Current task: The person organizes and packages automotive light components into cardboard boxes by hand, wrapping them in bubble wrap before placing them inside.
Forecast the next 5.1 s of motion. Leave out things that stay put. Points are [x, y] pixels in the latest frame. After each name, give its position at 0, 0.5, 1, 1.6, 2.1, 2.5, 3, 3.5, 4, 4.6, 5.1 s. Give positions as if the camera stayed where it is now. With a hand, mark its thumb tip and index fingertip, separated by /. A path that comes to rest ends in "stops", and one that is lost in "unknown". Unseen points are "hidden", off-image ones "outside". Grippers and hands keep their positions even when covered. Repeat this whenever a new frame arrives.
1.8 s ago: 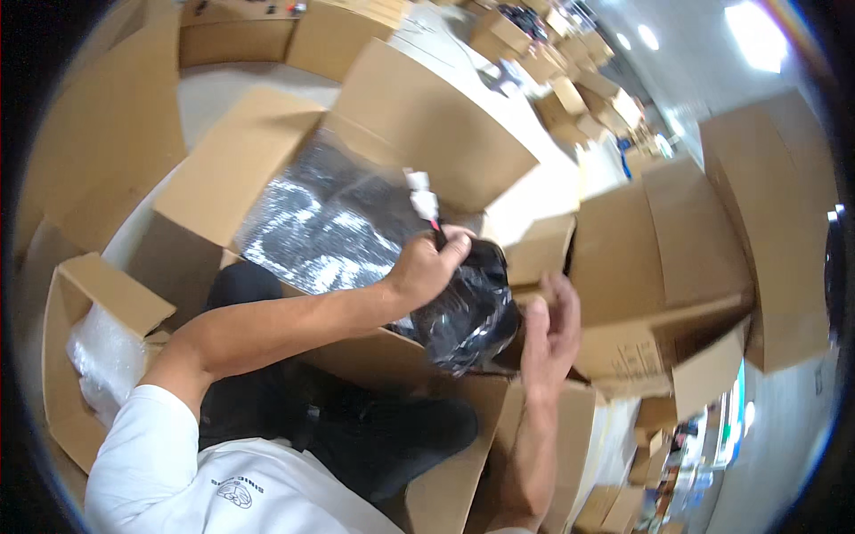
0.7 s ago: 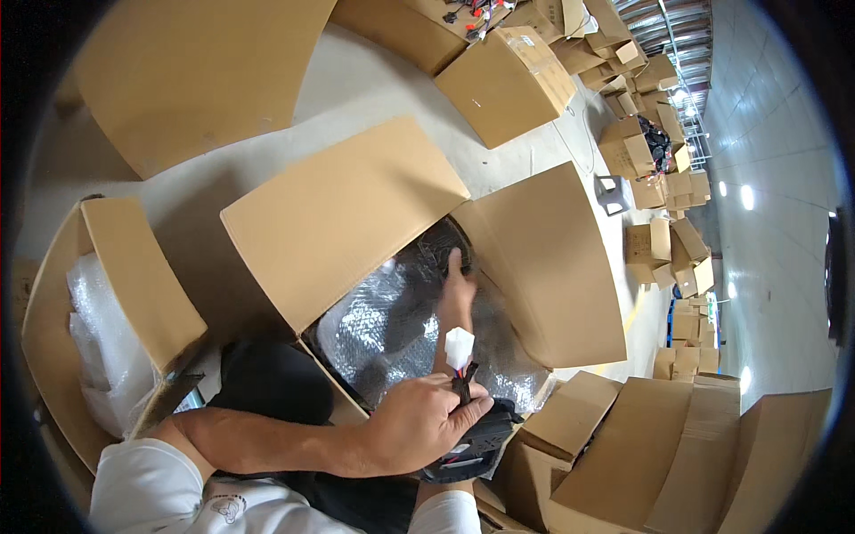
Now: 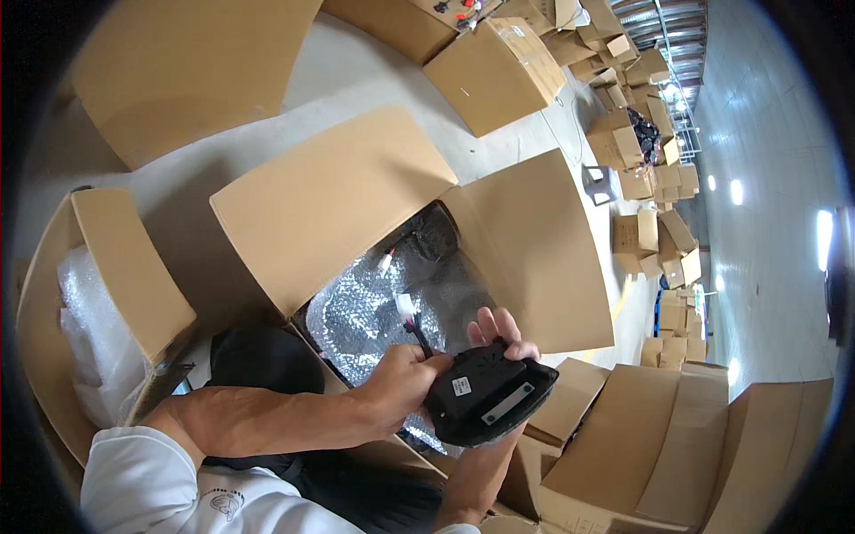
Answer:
black plastic-wrapped light unit: [490, 395] [458, 279] stops
black plastic-wrapped light unit: hidden hidden hidden hidden hidden hidden hidden outside outside [500, 490] [536, 472]
black plastic-wrapped light unit: hidden hidden hidden hidden hidden hidden hidden outside outside [410, 475] [411, 485]
left hand: [449, 356]/[457, 370] [458, 361]/[460, 390] [444, 394]/[434, 388] [388, 434]/[393, 419] [390, 432]/[396, 417] [390, 435]/[397, 419] [391, 439]/[397, 423] [461, 530]/[486, 512] [509, 505]/[526, 481] [499, 422]/[493, 413] [486, 412]/[483, 423]
right hand: [525, 357]/[509, 329] [472, 285]/[471, 290] [496, 464]/[502, 440] [354, 532]/outside [363, 520]/[378, 524] [357, 515]/[382, 521] [364, 521]/[369, 523] outside [553, 481]/[568, 467] [529, 419]/[566, 380] [515, 483]/[537, 451]

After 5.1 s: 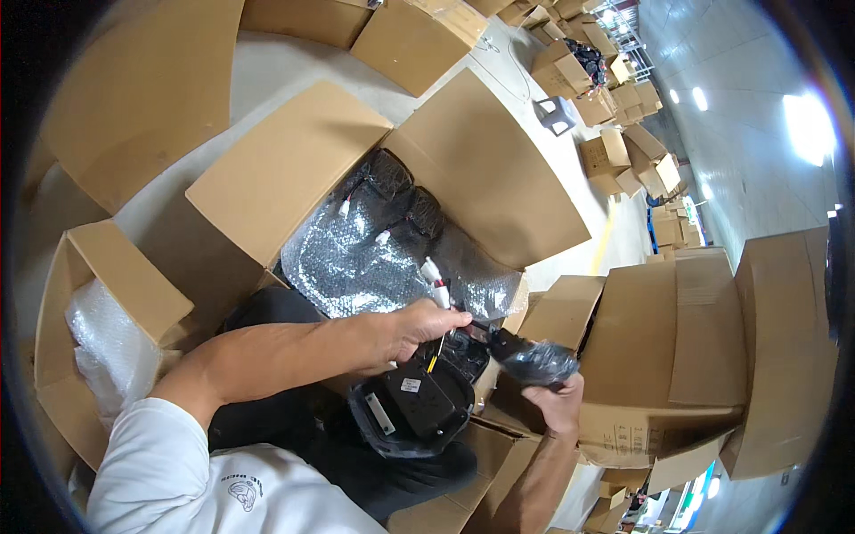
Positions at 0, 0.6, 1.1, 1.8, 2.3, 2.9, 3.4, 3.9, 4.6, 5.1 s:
black plastic-wrapped light unit: [534, 360] [462, 242] stops
black plastic-wrapped light unit: [412, 405] [440, 383] [448, 347] [493, 267] [515, 278] [493, 281] [490, 279] stops
black plastic-wrapped light unit: [461, 354] [470, 307] [453, 264] [436, 367] [443, 336] [458, 330] [485, 269] [368, 228] [352, 231] [352, 231]
left hand: [472, 318]/[473, 331] [443, 261]/[457, 282] [424, 233]/[441, 251] [461, 316]/[447, 331] [463, 283]/[459, 297] [458, 267]/[459, 284] [462, 261]/[464, 267] [502, 315]/[482, 328] [466, 278]/[461, 274] [414, 358]/[417, 349]
right hand: [523, 388]/[536, 348] [451, 263]/[476, 257] [471, 369]/[489, 351] [521, 260]/[507, 256] [543, 279]/[526, 271] [486, 287]/[494, 280] [503, 297]/[479, 272] [382, 229]/[383, 233] [366, 277]/[383, 265] [538, 478]/[530, 476]

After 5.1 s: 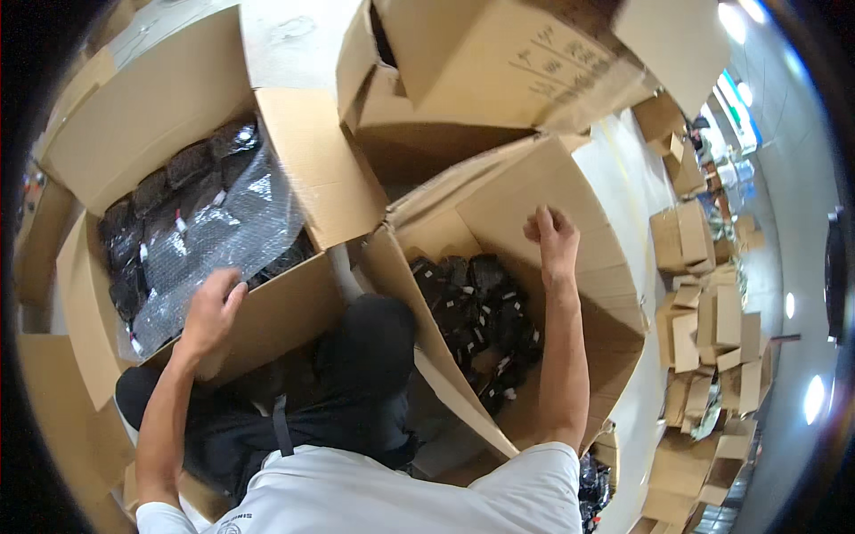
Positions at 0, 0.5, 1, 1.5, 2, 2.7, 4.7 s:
left hand: [234, 284]/[231, 273] [243, 289]/[239, 288] [244, 290]/[238, 289] [247, 292]/[238, 288] [250, 292]/[239, 285] [249, 297]/[236, 289] [258, 292]/[243, 291]
right hand: [535, 213]/[527, 219] [461, 311]/[484, 309] [458, 306]/[482, 309] [465, 302]/[484, 309] [468, 301]/[477, 309] [462, 270]/[461, 298] [486, 260]/[486, 265]

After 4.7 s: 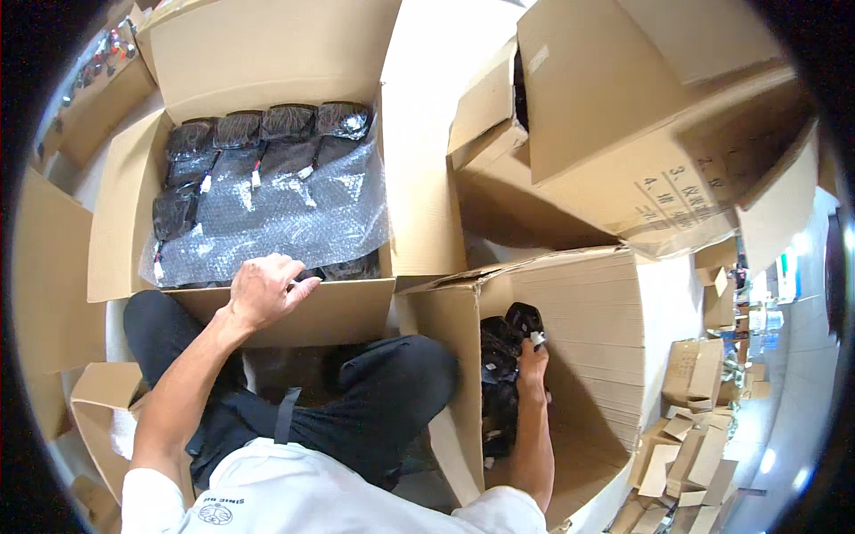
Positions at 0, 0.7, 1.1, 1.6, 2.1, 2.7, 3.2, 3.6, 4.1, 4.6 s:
black plastic-wrapped light unit: [524, 323] [149, 298] [124, 230] [119, 214] [165, 116] [182, 181] [190, 219] hidden hidden hidden
black plastic-wrapped light unit: hidden hidden [219, 253] [205, 260] [254, 263] [192, 310] [186, 214] [188, 189] [290, 83] [303, 166]
black plastic-wrapped light unit: hidden [291, 266] [241, 265] [223, 268] [257, 280] [239, 272] [223, 264] [205, 268] [184, 272] [175, 238]
black plastic-wrapped light unit: hidden hidden hidden hidden hidden hidden hidden hidden [128, 257] [140, 205]
left hand: [310, 285]/[295, 275] [304, 228]/[276, 89] [231, 162]/[186, 123] [182, 143]/[180, 129] [234, 152]/[222, 122] [198, 206]/[193, 154] [154, 153]/[166, 150] [132, 153]/[145, 144] [140, 143]/[145, 139] [85, 169]/[121, 157]
right hand: [524, 335]/[521, 339] [288, 179]/[300, 142] [183, 188]/[199, 154] [328, 55]/[329, 48] [335, 75]/[342, 53] [278, 120]/[260, 140] [263, 187]/[280, 165] [258, 181]/[240, 187] [328, 72]/[309, 70] [313, 175]/[336, 171]

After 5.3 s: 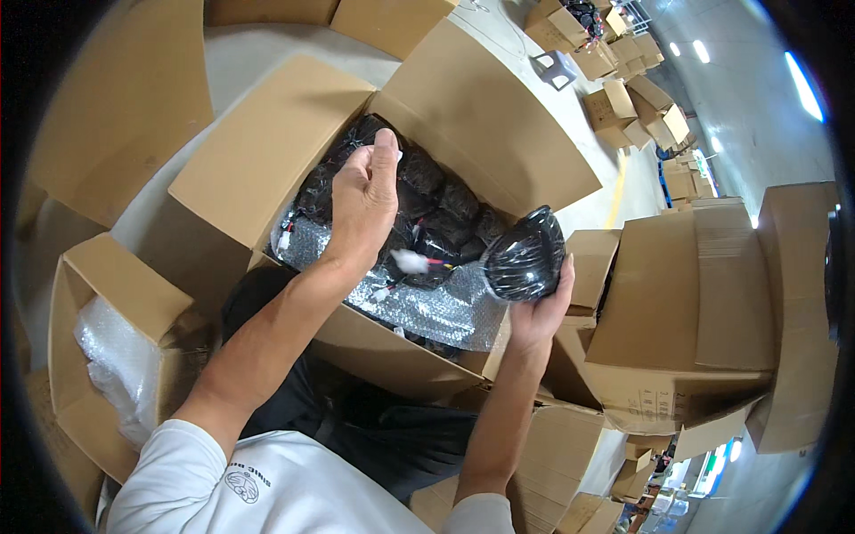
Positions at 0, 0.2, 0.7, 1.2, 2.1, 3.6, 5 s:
black plastic-wrapped light unit: [524, 256] [503, 277] [478, 262] [480, 277] stops
black plastic-wrapped light unit: [393, 240] [401, 244] [416, 255] [420, 304] [323, 260] [304, 239] [304, 239]
black plastic-wrapped light unit: hidden hidden hidden hidden hidden [409, 444] [585, 465]
left hand: [387, 131]/[393, 169] [395, 133]/[404, 172] [364, 130]/[407, 155] [490, 410]/[465, 397] [295, 269]/[308, 246] [383, 344]/[394, 325] [501, 422]/[513, 385]
right hand: [571, 258]/[551, 236] [534, 258]/[518, 258] [465, 271]/[481, 262] [468, 282]/[454, 290] [323, 247]/[334, 271] [409, 445]/[421, 431] [583, 475]/[578, 449]

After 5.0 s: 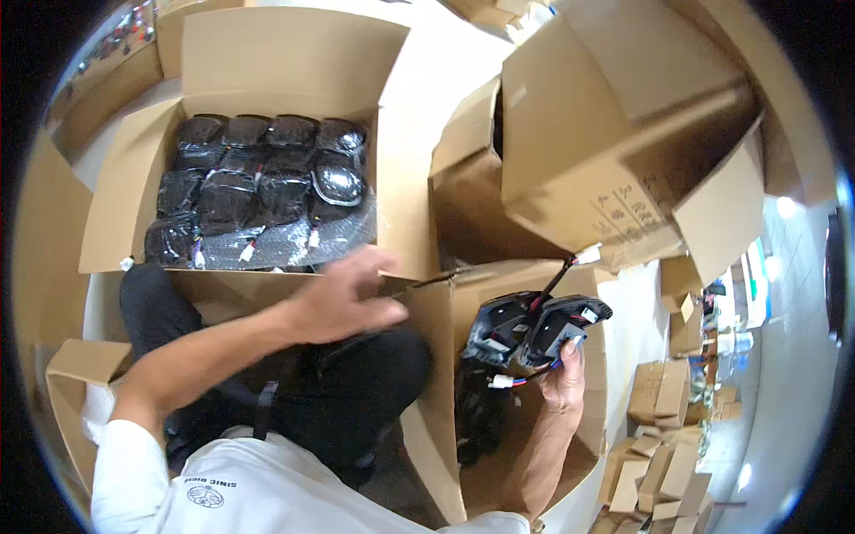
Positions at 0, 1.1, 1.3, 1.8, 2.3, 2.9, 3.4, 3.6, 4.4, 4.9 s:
black plastic-wrapped light unit: [561, 328] [219, 231] [224, 241] [221, 248] [219, 239] stops
black plastic-wrapped light unit: [505, 328] [141, 172] [135, 177] [145, 180] [204, 195] [288, 232] [286, 242] [293, 241] [283, 241] [283, 241]
black plastic-wrapped light unit: hidden hidden hidden hidden hidden hidden hidden hidden [429, 455] [471, 418]
left hand: [397, 313]/[398, 264] [132, 181]/[122, 170] [129, 185]/[117, 172] [140, 186]/[127, 172] [174, 181]/[188, 178] [243, 253]/[235, 248] [254, 258]/[248, 250] [279, 296]/[272, 277] [231, 291]/[237, 275] [252, 294]/[257, 275]
right hand: [570, 344]/[556, 314] [252, 218]/[263, 218] [263, 224]/[260, 229] [253, 233]/[259, 243] [243, 213]/[228, 150] [309, 203]/[303, 221] [296, 266]/[318, 221] [305, 268]/[324, 230] [420, 441]/[432, 432] [458, 441]/[474, 429]

